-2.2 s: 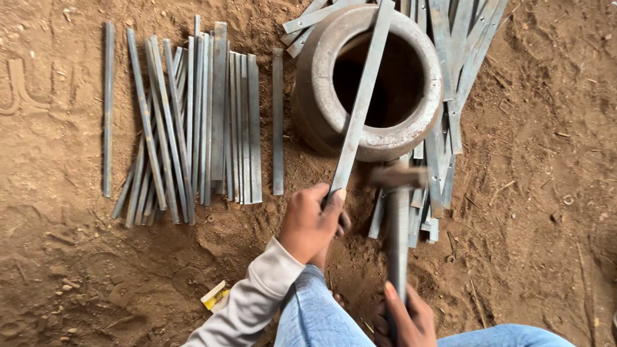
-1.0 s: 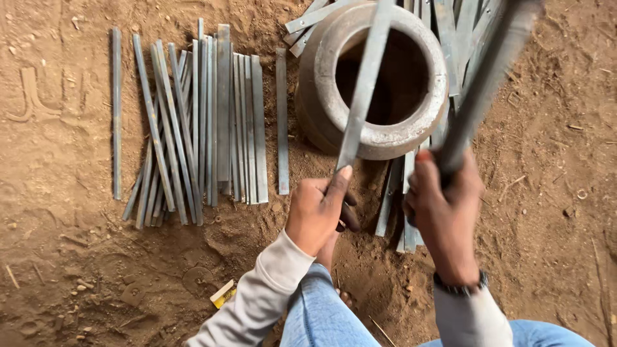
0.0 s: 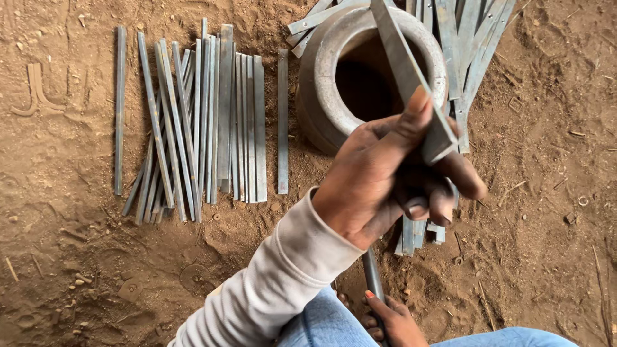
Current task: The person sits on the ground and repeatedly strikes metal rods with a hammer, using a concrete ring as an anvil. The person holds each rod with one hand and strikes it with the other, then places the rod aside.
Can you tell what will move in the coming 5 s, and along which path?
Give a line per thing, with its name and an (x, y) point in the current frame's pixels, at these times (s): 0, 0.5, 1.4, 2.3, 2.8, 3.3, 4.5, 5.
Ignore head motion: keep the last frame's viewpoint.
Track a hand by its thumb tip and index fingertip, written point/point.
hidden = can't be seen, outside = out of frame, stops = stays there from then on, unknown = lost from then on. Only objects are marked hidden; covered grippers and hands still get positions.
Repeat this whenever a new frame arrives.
metal-handled hammer: (371, 270) (370, 272) (499, 136) (545, 194) (374, 268) (378, 265) (402, 250) (386, 262)
flat metal strip: (409, 72) (404, 77) (371, 77) (363, 100) (410, 85) (364, 88) (365, 114) (398, 86)
left hand: (407, 100)/(445, 158) (400, 104)/(443, 157) (349, 149)/(343, 156) (354, 190)/(345, 205) (406, 133)/(443, 183) (363, 166)/(368, 184) (372, 189)/(386, 209) (395, 131)/(423, 171)
right hand: (369, 296)/(370, 301) (367, 297)/(368, 301) (472, 180)/(444, 186) (470, 260)/(462, 274) (373, 308)/(371, 310) (379, 305)/(381, 308) (390, 299)/(391, 305) (381, 294)/(378, 301)

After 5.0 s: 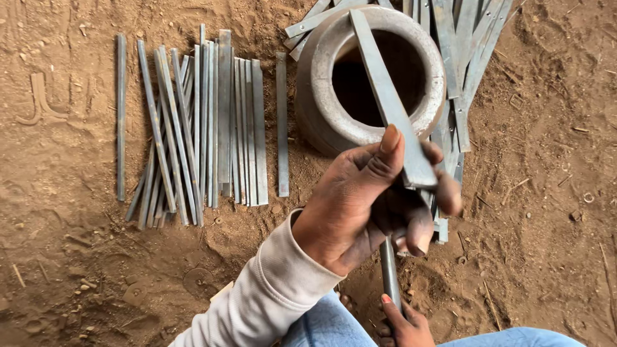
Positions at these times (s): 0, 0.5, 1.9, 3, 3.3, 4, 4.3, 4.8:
metal-handled hammer: (389, 265) (389, 258) (381, 271) (530, 92) (444, 93) (380, 267) stops
flat metal strip: (387, 94) (338, 77) (420, 85) (363, 87) (368, 85) (410, 68) (411, 73) (408, 67)
left hand: (386, 140)/(415, 179) (308, 134)/(305, 143) (428, 131)/(439, 163) (348, 148)/(351, 174) (345, 158)/(346, 183) (403, 93)/(419, 163) (414, 89)/(440, 160) (407, 108)/(440, 158)
right hand: (384, 298)/(382, 304) (387, 294)/(387, 300) (379, 298)/(376, 306) (450, 186)/(446, 190) (423, 172)/(421, 175) (375, 290)/(379, 299) (376, 289)/(383, 298) (374, 289)/(379, 295)

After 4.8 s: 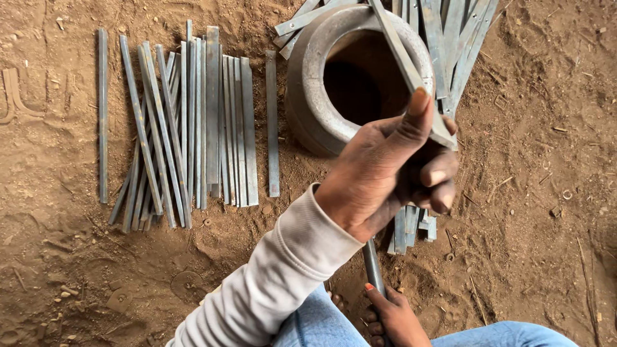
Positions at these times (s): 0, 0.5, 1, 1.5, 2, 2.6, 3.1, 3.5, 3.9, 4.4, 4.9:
metal-handled hammer: (371, 262) (443, 220) (429, 110) (427, 95) (400, 255) (374, 274) (405, 203) (458, 84) (413, 249) (372, 267) (382, 264)
flat metal strip: (407, 67) (359, 92) (361, 87) (353, 106) (362, 118) (410, 80) (357, 105) (366, 89) (361, 121) (400, 84) (354, 115)
left hand: (406, 108)/(436, 158) (334, 182)/(327, 181) (330, 168)/(322, 158) (334, 206)/(314, 213) (365, 195)/(377, 216) (405, 116)/(447, 163) (330, 191)/(321, 180) (332, 185)/(321, 174) (365, 181)/(374, 196) (393, 112)/(442, 132) (355, 188)/(352, 198)
right hand: (367, 288)/(371, 294) (431, 308)/(421, 300) (431, 216)/(423, 221) (429, 171)/(429, 176) (391, 305)/(392, 311) (374, 302)/(374, 306) (442, 290)/(437, 287) (437, 163)/(437, 167) (396, 298)/(397, 303) (363, 300)/(371, 302) (380, 304)/(387, 298)

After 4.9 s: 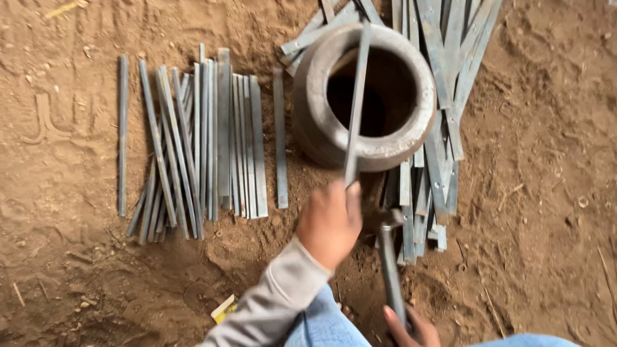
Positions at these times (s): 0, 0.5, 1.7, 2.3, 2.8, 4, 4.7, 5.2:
metal-handled hammer: (389, 265) (572, 126) (383, 273) (381, 271) (383, 276) (501, 77) (407, 257) (381, 301)
flat metal strip: (357, 116) (358, 117) (399, 96) (394, 106) (409, 98) (345, 123) (360, 118) (406, 81)
left hand: (359, 186)/(356, 196) (335, 204)/(325, 197) (406, 117)/(421, 182) (395, 144)/(427, 169) (419, 126)/(430, 186) (337, 193)/(339, 229) (362, 194)/(358, 203) (457, 132)/(427, 147)
right hand: (388, 305)/(395, 299) (444, 182)/(443, 176) (375, 301)/(379, 300) (375, 300)/(378, 299) (376, 299)/(379, 299) (438, 163)/(434, 167) (391, 297)/(395, 300) (372, 300)/(368, 304)

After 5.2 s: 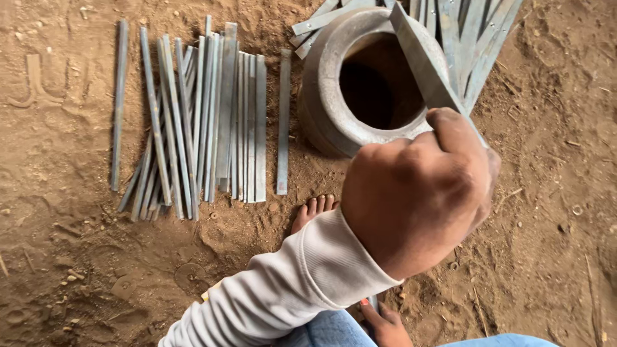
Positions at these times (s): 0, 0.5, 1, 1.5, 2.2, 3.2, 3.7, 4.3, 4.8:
metal-handled hammer: (372, 301) (446, 224) (423, 95) (387, 257) (373, 294) (372, 289) (368, 277) (368, 266) (369, 266)
flat metal strip: (434, 82) (364, 117) (369, 119) (377, 112) (434, 76) (446, 69) (439, 64) (440, 63) (415, 57)
left hand: (485, 141)/(450, 155) (339, 205)/(325, 185) (351, 195)/(341, 210) (379, 202)/(372, 213) (490, 139)/(455, 134) (473, 139)/(486, 90) (452, 136)/(478, 92) (445, 111)/(510, 99) (315, 177)/(307, 167)
right hand: (363, 300)/(359, 303) (419, 298)/(414, 288) (411, 153)/(412, 166) (374, 296)/(377, 296) (363, 299)/(363, 299) (362, 298)/(365, 300) stops

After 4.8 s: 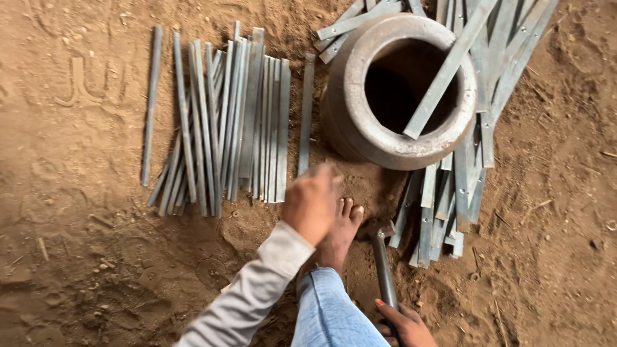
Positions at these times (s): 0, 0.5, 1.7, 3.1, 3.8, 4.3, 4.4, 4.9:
metal-handled hammer: (384, 272) (380, 269) (382, 270) (384, 269) (385, 269) (383, 271) (383, 271) (407, 266)
flat metal strip: (283, 130) (283, 130) (283, 130) (287, 124) (291, 124) (313, 125) (337, 114) (377, 109)
left hand: (336, 182)/(328, 172) (342, 163)/(334, 151) (275, 186)/(259, 183) (281, 181)/(272, 184) (274, 177)/(263, 171) (301, 195)/(304, 200) (319, 183)/(321, 179) (349, 165)/(336, 186)
right hand: (379, 303)/(382, 307) (376, 305)/(381, 310) (377, 297)/(382, 306) (379, 300)/(384, 308) (380, 301)/(386, 307) (377, 303)/(384, 309) (378, 304)/(386, 311) (401, 318)/(403, 315)

